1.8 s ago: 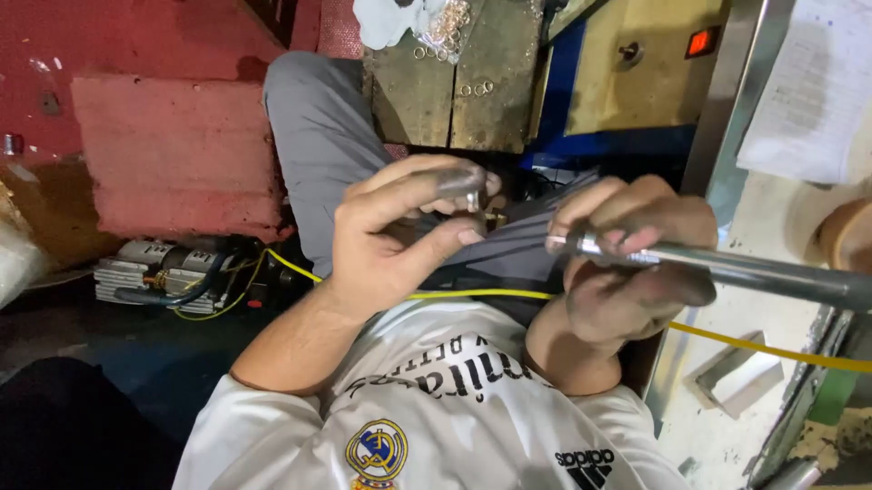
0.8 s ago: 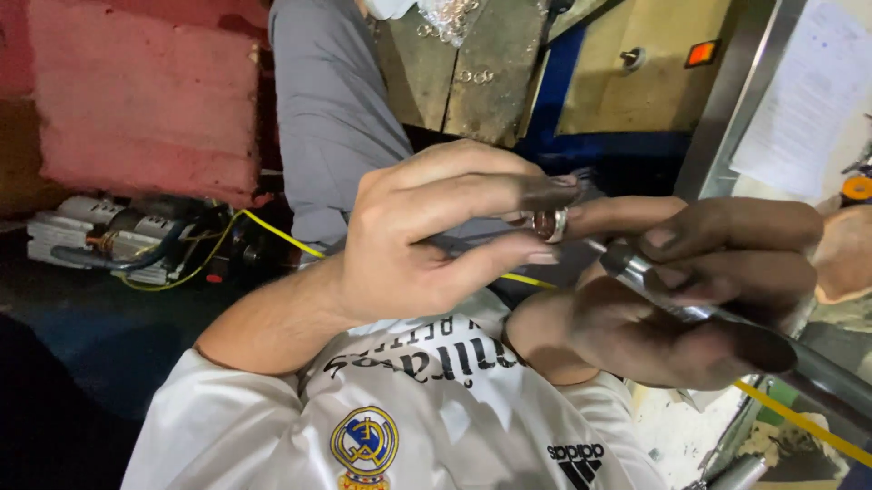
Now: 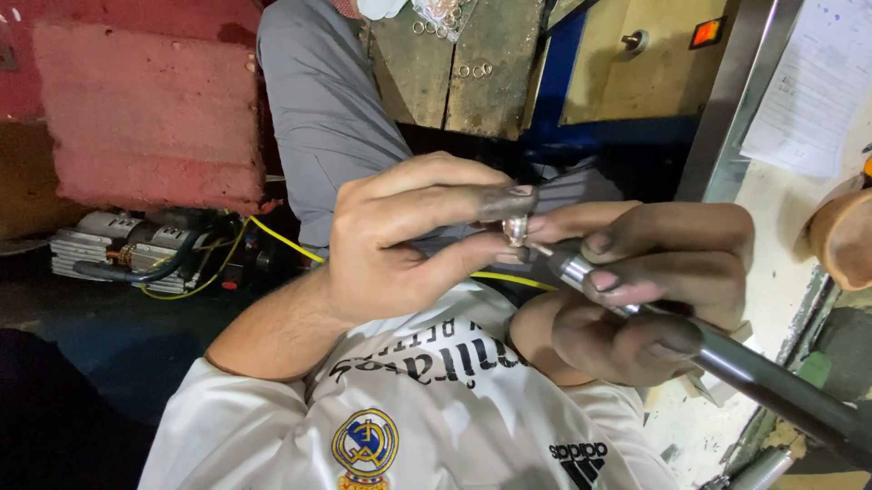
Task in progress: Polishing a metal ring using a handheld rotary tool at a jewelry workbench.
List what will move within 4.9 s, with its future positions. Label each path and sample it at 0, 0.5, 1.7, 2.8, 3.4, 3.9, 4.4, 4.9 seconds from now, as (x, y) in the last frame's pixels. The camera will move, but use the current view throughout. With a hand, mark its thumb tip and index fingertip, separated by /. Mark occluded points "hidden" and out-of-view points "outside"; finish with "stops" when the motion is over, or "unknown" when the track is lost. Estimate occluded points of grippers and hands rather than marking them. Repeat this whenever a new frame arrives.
small metal ring: (516, 230) (502, 227) (491, 226) stops
handheld rotary tool: (715, 353) (688, 339) (673, 331) (664, 330) (660, 325) stops
left hand: (515, 248)/(514, 207) (502, 240)/(498, 207) (487, 235)/(475, 216) (481, 232)/(479, 213) (481, 234)/(477, 213) (482, 236)/(479, 216) (488, 237)/(480, 218) (491, 238)/(480, 210)
right hand: (648, 317)/(620, 273) (636, 317)/(589, 269) (606, 313)/(571, 262) (571, 306)/(556, 257) (577, 301)/(554, 258) (596, 297)/(561, 257) (609, 293)/(564, 257) (587, 289)/(557, 261)

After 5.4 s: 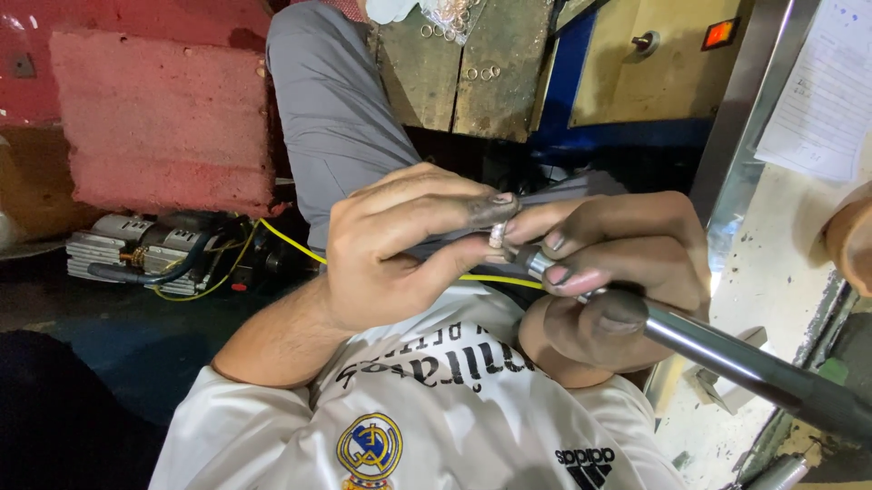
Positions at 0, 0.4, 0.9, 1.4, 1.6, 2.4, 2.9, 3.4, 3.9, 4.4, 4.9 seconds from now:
handheld rotary tool: (677, 332) (677, 326) (673, 323) (666, 323) (663, 322) (671, 326) (669, 320) stops
left hand: (499, 247)/(494, 219) (495, 241)/(480, 219) (488, 239)/(478, 217) (484, 238)/(477, 219) (485, 236)/(476, 220) (488, 235)/(476, 222) (484, 222)/(478, 222) (478, 222)/(483, 216) (479, 220)/(483, 213) (488, 230)/(479, 221) (488, 239)/(485, 219)
right hand: (596, 301)/(569, 267) (620, 295)/(566, 260) (607, 299)/(557, 260) (606, 296)/(552, 259) (601, 296)/(550, 256) (606, 289)/(555, 255) (611, 291)/(557, 250) (605, 292)/(549, 251) (598, 291)/(550, 250) (609, 291)/(553, 256) (611, 295)/(553, 257)

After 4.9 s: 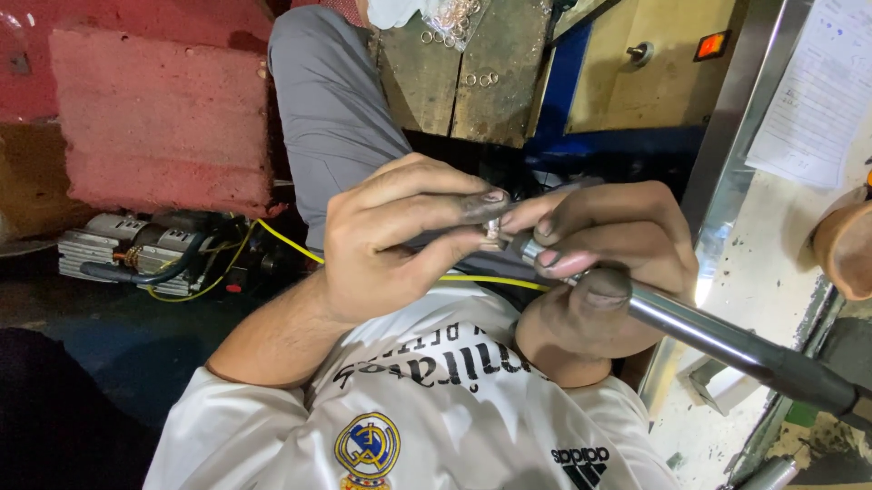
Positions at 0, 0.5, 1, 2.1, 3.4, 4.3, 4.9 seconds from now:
handheld rotary tool: (665, 312) (665, 313) (666, 312) (647, 309) (655, 310) (660, 307) (665, 309)
left hand: (490, 237)/(486, 218) (493, 242)/(490, 217) (491, 233)/(480, 221) (467, 215)/(481, 208) (482, 230)/(464, 215) (496, 244)/(475, 215) (499, 254)/(477, 218)
right hand: (611, 289)/(554, 254) (603, 292)/(555, 257) (609, 292)/(556, 257) (597, 278)/(542, 245) (599, 281)/(546, 251) (599, 275)/(554, 253) (608, 288)/(556, 257)

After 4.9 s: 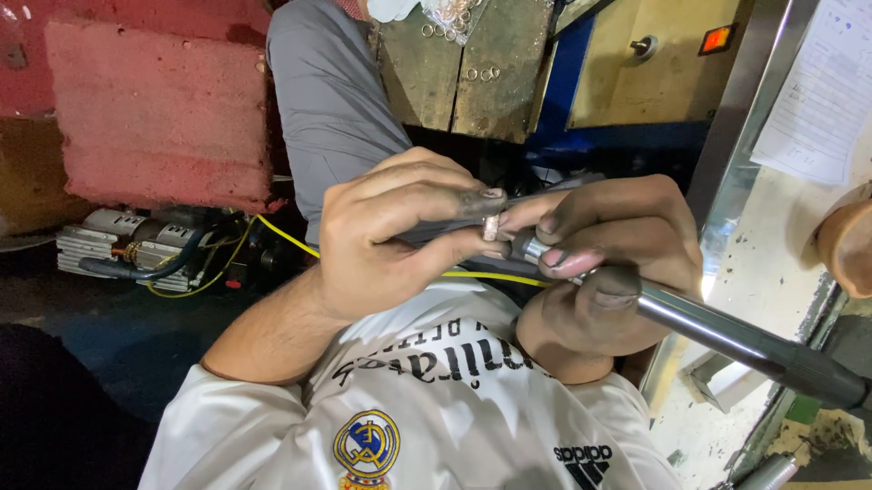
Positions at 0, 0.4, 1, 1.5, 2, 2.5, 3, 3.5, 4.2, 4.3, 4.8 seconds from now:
small metal ring: (490, 227) (488, 228) (483, 225) (480, 222) (479, 221) (479, 221) (482, 223) (478, 214) (489, 225) stops
handheld rotary tool: (672, 309) (666, 310) (661, 313) (658, 312) (654, 311) (657, 309) (659, 310) (704, 277) (670, 325) (666, 323) (656, 319)
left hand: (501, 251)/(479, 214) (491, 245)/(474, 214) (497, 246)/(472, 211) (497, 241)/(467, 211) (485, 231)/(466, 209) (486, 233)/(470, 208) (491, 236)/(478, 210) (491, 248)/(477, 195) (493, 241)/(484, 208) stops
right hand: (613, 288)/(560, 256) (608, 287)/(559, 260) (605, 295)/(551, 264) (597, 289)/(548, 255) (596, 287)/(541, 248) (600, 277)/(546, 248) (603, 285)/(548, 249) (661, 269)/(711, 214) (614, 305)/(566, 258) (607, 303)/(563, 254) (588, 298)/(558, 260)

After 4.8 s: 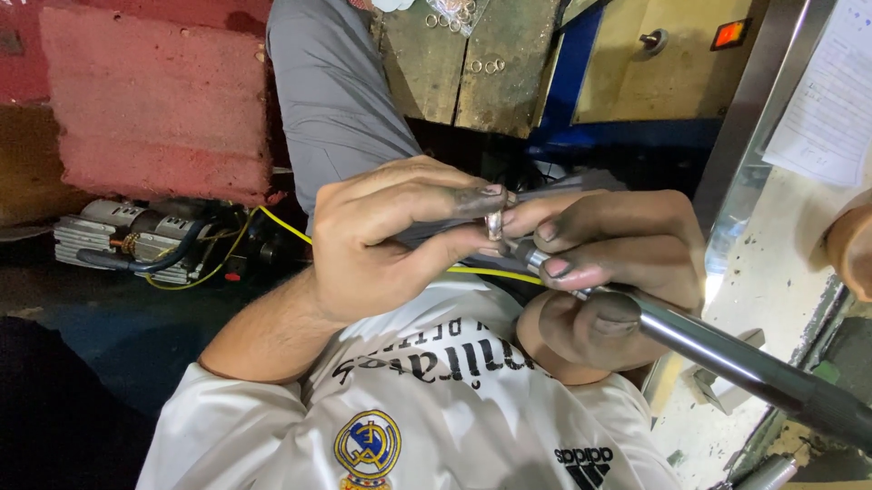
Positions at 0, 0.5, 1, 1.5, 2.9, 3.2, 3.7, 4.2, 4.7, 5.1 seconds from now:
right hand: (600, 305)/(569, 264) (611, 313)/(566, 266) (552, 290)/(563, 263) (557, 296)/(553, 262) (566, 298)/(554, 256) (540, 300)/(550, 260) (584, 291)/(561, 259) (610, 295)/(565, 260) stops

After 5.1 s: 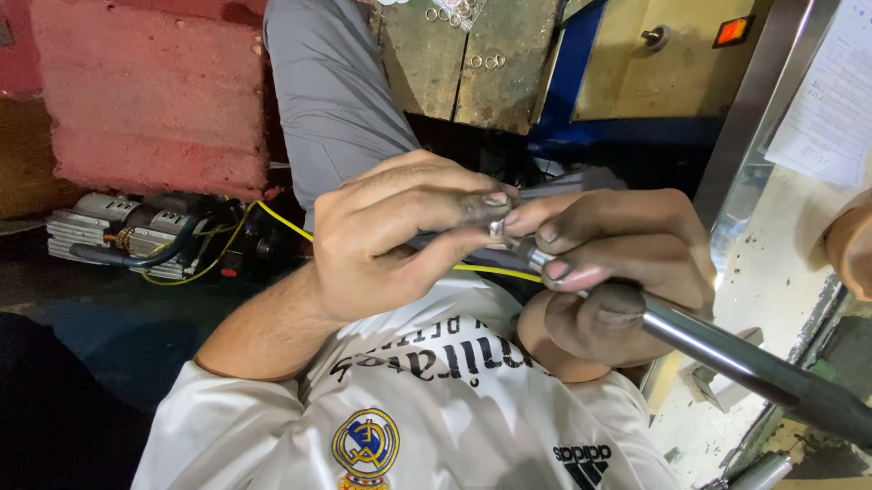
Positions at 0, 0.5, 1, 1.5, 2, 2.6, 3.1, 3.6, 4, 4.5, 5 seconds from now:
left hand: (495, 236)/(483, 216) (489, 228)/(481, 213) (489, 225)/(479, 213) (483, 220)/(478, 215) (483, 217)/(484, 212) (486, 217)/(484, 209) (490, 220)/(486, 209) (490, 234)/(483, 213) (496, 237)/(487, 216) (496, 235)/(489, 215) (488, 218)/(484, 214)
right hand: (615, 301)/(568, 261) (608, 301)/(566, 260) (551, 320)/(563, 254) (579, 293)/(560, 258) (576, 299)/(558, 257) (535, 295)/(564, 255) (583, 286)/(563, 253) (613, 292)/(566, 255) (608, 288)/(571, 252) (620, 295)/(570, 256) (572, 308)/(561, 254)

